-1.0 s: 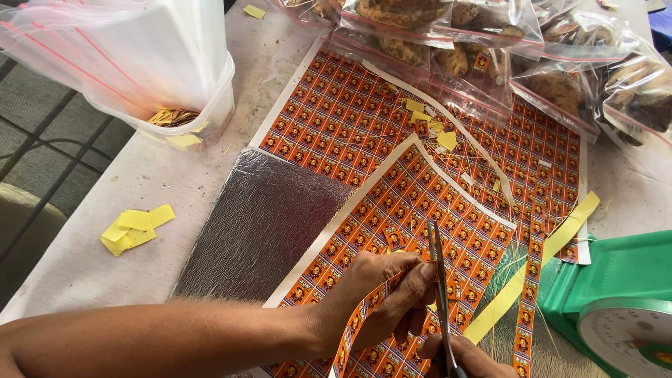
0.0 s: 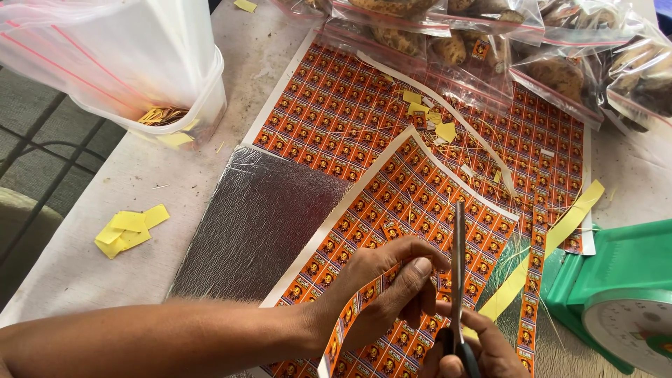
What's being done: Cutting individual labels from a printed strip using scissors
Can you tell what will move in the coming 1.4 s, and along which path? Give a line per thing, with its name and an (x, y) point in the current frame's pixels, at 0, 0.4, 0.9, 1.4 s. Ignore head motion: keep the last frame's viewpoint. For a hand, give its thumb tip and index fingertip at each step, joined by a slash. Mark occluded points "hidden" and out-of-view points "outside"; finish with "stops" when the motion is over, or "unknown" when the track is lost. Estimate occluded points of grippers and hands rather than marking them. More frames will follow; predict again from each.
orange label strip with yellow backing: (357, 302) (361, 247) (346, 230) (373, 281)
left hand: (429, 261)/(444, 274) (423, 247)/(427, 290) (403, 238)/(416, 271) (431, 264)/(452, 235)

